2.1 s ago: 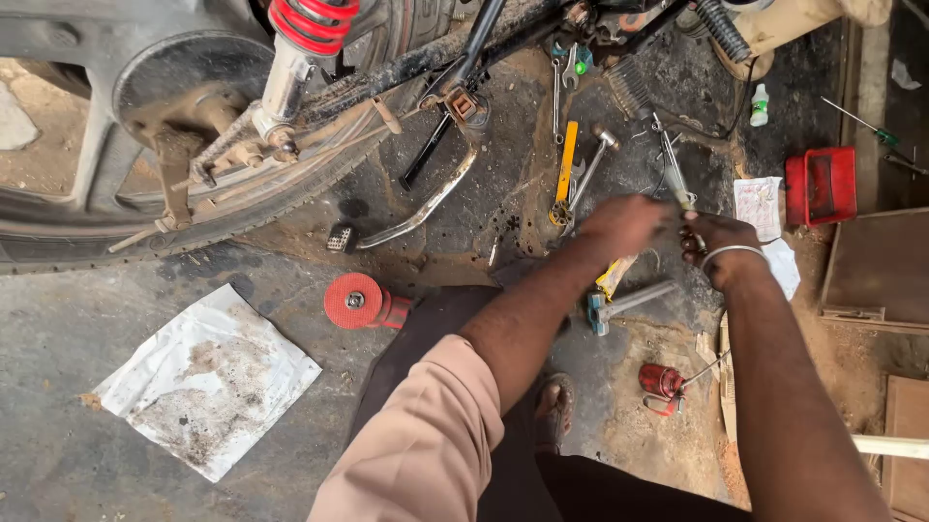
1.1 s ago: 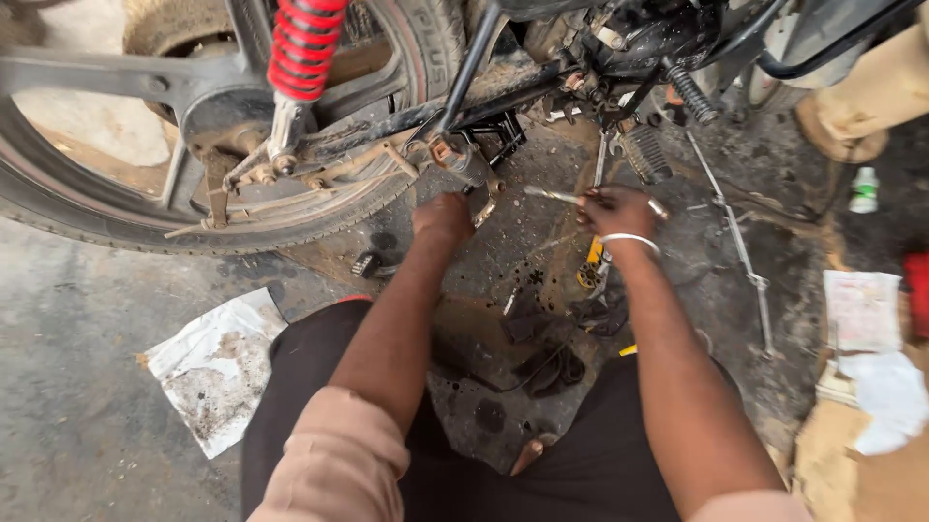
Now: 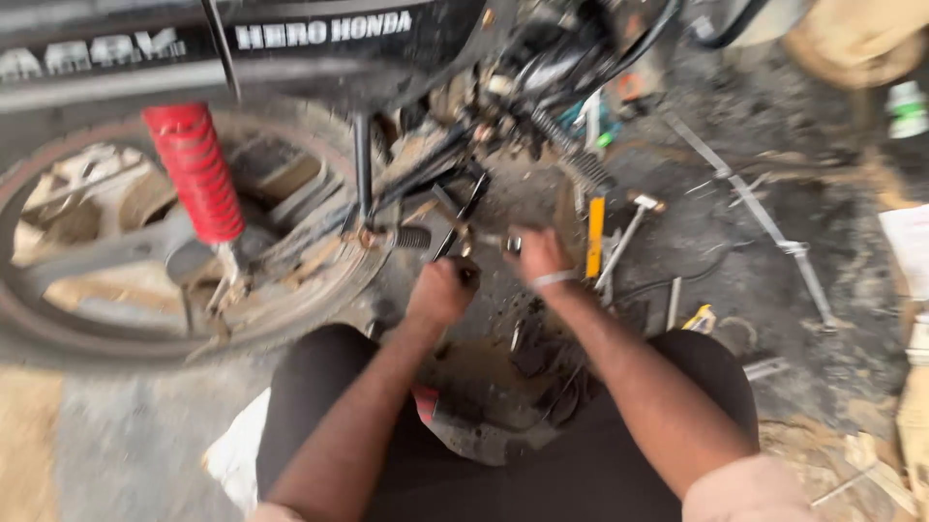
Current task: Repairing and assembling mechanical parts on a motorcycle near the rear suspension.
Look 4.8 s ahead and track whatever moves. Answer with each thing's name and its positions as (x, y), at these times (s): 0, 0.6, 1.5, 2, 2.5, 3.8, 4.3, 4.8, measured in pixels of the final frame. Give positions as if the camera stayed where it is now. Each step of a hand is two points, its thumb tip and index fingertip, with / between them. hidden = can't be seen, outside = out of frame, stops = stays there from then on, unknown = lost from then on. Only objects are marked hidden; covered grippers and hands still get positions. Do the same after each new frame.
chrome brake pedal lever: (464, 244) (431, 290) (449, 280) (442, 284) hidden (394, 279) stops
metal pivot shaft: (493, 241) (496, 263) (452, 281) (447, 263) hidden (438, 206) stops
red oil can: (745, 512) (745, 512) (745, 512) (732, 450) (609, 277) (511, 287) (509, 288) (519, 284)
left hand: (474, 283)/(459, 279) (513, 267)/(512, 262) (451, 287)/(442, 273) (452, 272)/(450, 254) (454, 246)/(440, 234) (438, 223)/(435, 204) stops
right hand: (504, 249)/(508, 233) (508, 277)/(518, 262) outside (716, 439)/(717, 441) (602, 261)/(615, 274) (540, 281)/(548, 281) stops

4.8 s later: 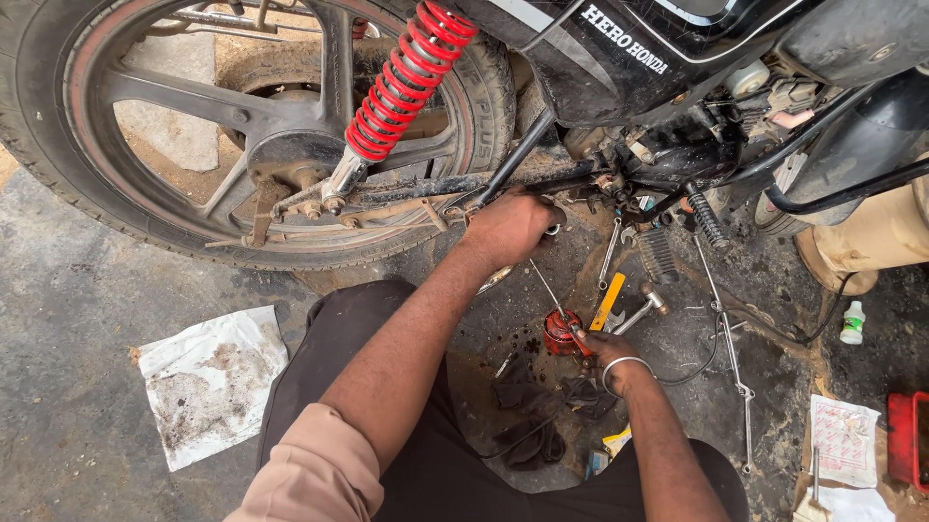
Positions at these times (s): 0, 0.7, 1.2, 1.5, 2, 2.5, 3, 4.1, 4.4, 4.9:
chrome brake pedal lever: (496, 277) (496, 277) (497, 287) (464, 280) (477, 296) (489, 310) (491, 303) (442, 319) (435, 314) (498, 296)
metal pivot shaft: (552, 229) (553, 227) (552, 235) (554, 247) (556, 264) (557, 277) (551, 281) (563, 259) (555, 261) hidden
red oil can: (563, 332) (551, 333) (574, 335) (573, 336) (598, 341) stops
left hand: (544, 245)/(548, 230) (546, 247)/(555, 224) (542, 249)/(545, 235) (532, 268)/(530, 270) (533, 271)/(534, 271) (548, 304)/(549, 301) (558, 314)/(567, 300) (492, 294)/(499, 281) (488, 296)/(494, 284) (519, 302)/(489, 298)
right hand: (579, 332)/(578, 338) (569, 338)/(566, 341) (585, 334)/(579, 344) (583, 329)/(602, 322) (584, 310)/(596, 299) (571, 299)/(558, 297) (566, 293)/(561, 296) (584, 267)/(587, 253) (577, 269)/(580, 258) (554, 281)/(565, 273)

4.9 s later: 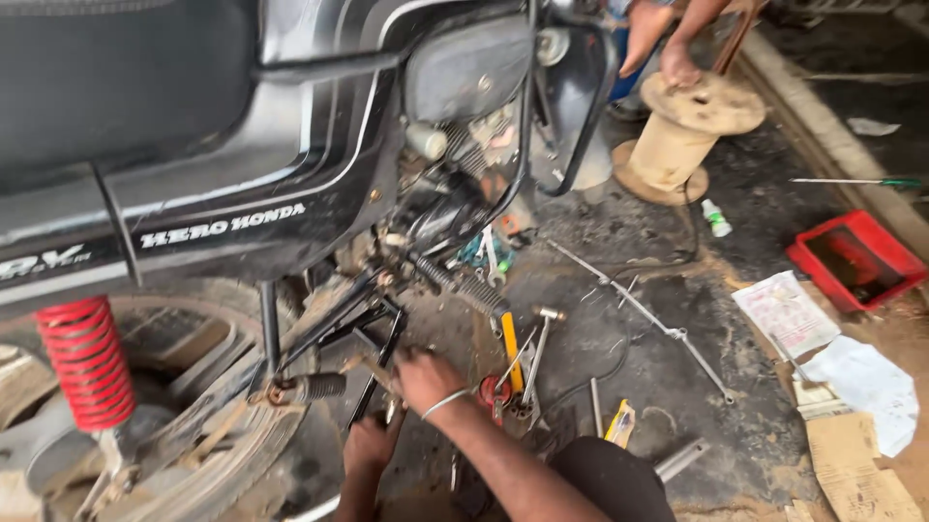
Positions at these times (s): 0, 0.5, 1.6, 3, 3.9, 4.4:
chrome brake pedal lever: (389, 413) (392, 404) (351, 469) (352, 457) (341, 449) (342, 455)
metal pivot shaft: hidden hidden (401, 364) (391, 348) (400, 358) (407, 362)
left hand: (406, 406)/(387, 418) (406, 402)/(389, 417) (409, 392)/(391, 413) (408, 383)/(394, 400) stops
right hand: (400, 377)/(405, 363) (411, 370)/(413, 364) (415, 354)/(411, 340) (379, 358)/(392, 308) (334, 320)/(361, 321) (377, 304)/(379, 311)

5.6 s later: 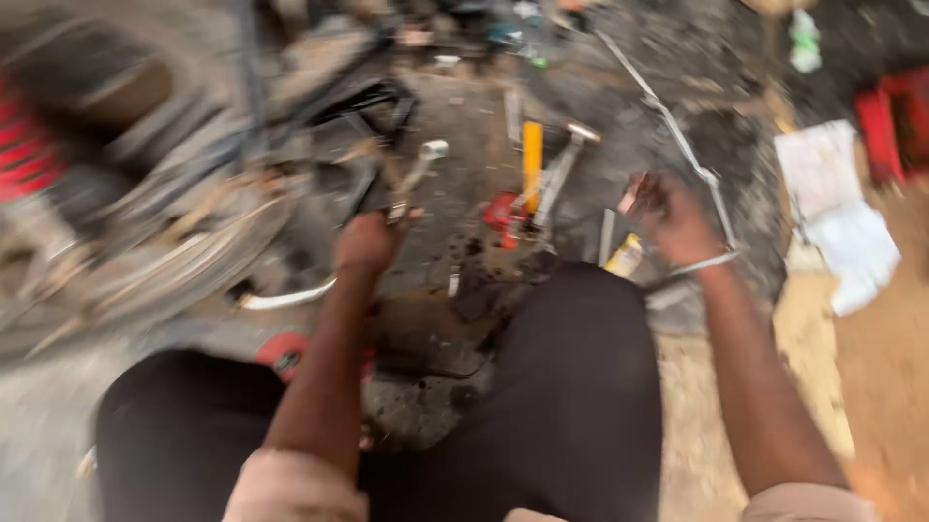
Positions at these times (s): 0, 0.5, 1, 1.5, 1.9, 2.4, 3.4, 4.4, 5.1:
chrome brake pedal lever: (327, 289) (379, 222) (386, 224) (345, 243) (270, 291) (259, 290) (266, 292) (259, 295) (245, 316)
metal pivot shaft: (417, 171) (373, 185) (387, 185) (357, 198) (408, 187) (406, 194) (412, 195) (396, 207) (387, 233)
small steel hammer: (560, 171) (560, 171) (565, 164) (716, 135) (599, 181) (542, 266) (484, 233) (414, 235) (353, 294)
left hand: (414, 216)/(385, 230) (396, 233)/(369, 260) (405, 232)/(382, 244) (360, 257)/(332, 274) (396, 237)/(375, 235) (390, 244)/(368, 253) (393, 254)/(372, 237) (395, 256)/(378, 230) (390, 251)/(377, 243)
right hand: (636, 208)/(634, 184) (561, 287)/(566, 270) (534, 192)/(549, 199) (687, 200)/(684, 196) (631, 215)/(604, 217) (579, 272)/(568, 278) (557, 262)/(551, 277) (515, 242)/(509, 264) (482, 263)/(492, 274)

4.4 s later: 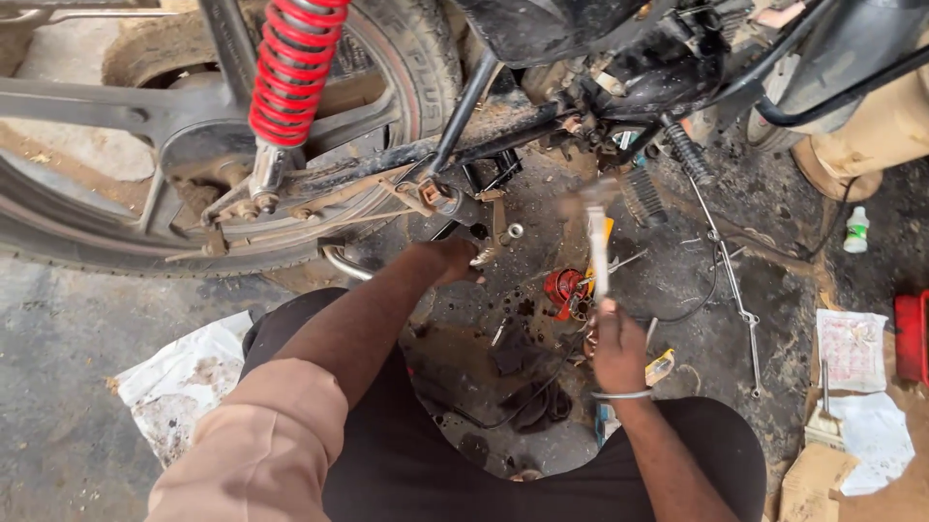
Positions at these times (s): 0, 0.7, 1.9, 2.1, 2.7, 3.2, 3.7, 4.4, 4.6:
chrome brake pedal lever: (359, 273) (338, 286) (349, 270) (346, 278) (385, 288) (507, 258) (525, 317) (602, 243) (612, 244)
metal pivot shaft: (501, 244) (481, 262) (476, 244) (479, 246) (498, 260) (517, 248) (532, 231) (525, 261) (526, 272)
small steel hammer: (598, 261) (534, 287) (549, 297) (535, 318) (550, 361) stops
left hand: (487, 283)/(474, 257) (481, 278)/(466, 268) (466, 279)/(455, 252) (467, 279)/(451, 253) (458, 278)/(450, 272) (523, 271)/(496, 279) (537, 246)/(529, 255) (476, 250)/(498, 211) (474, 255)/(481, 232)
right hand: (597, 309)/(582, 327) (558, 317)/(559, 331) (554, 311)/(553, 335) (533, 335)/(551, 335) (505, 270)/(506, 282) (504, 336)/(510, 344) (501, 332)/(498, 334) (680, 281)/(668, 266) (734, 266)/(727, 245)

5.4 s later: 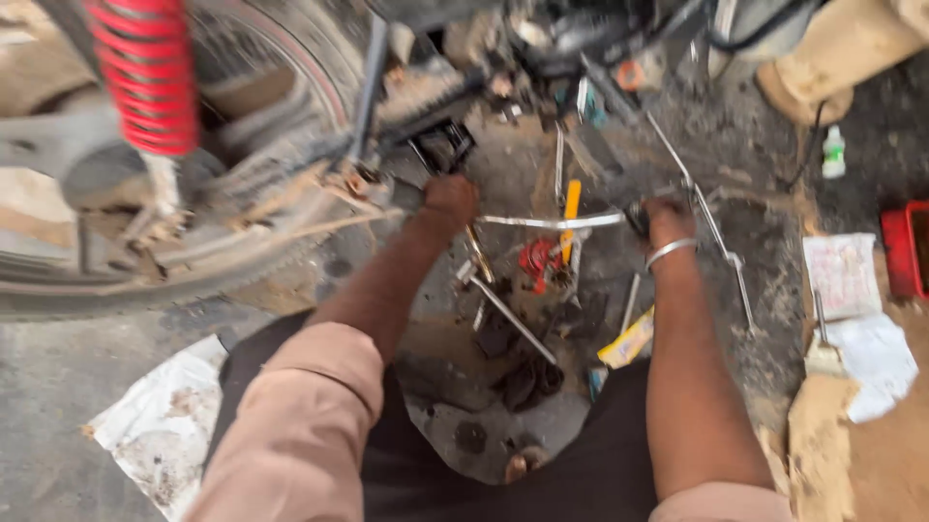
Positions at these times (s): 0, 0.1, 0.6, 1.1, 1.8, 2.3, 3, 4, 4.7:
chrome brake pedal lever: (552, 223) (548, 226) (541, 214) (531, 206) (539, 178) (544, 207) (545, 221) (545, 233) (522, 270)
metal pivot shaft: (480, 257) (480, 255) (482, 252) (484, 250) (494, 219) (491, 232) (491, 240) (488, 240) (465, 247)
small steel hammer: (508, 316) (508, 316) (475, 268) (535, 274) (575, 295) (531, 260) (556, 273) (632, 314) (538, 304)
left hand: (471, 205)/(466, 198) (463, 214)/(460, 198) (486, 194)/(482, 193) (488, 201)/(481, 190) (492, 168)/(478, 152) (482, 173)/(474, 157) (477, 187)/(474, 169) (482, 183)/(478, 175) (496, 204)/(472, 176)
right hand: (642, 201)/(653, 196) (631, 206)/(648, 202) (516, 307)/(524, 296) (516, 320)/(527, 320) (544, 320)/(522, 332) (498, 287)/(493, 288) (525, 298)/(511, 312) (585, 338)/(563, 353) (480, 341)/(473, 336)

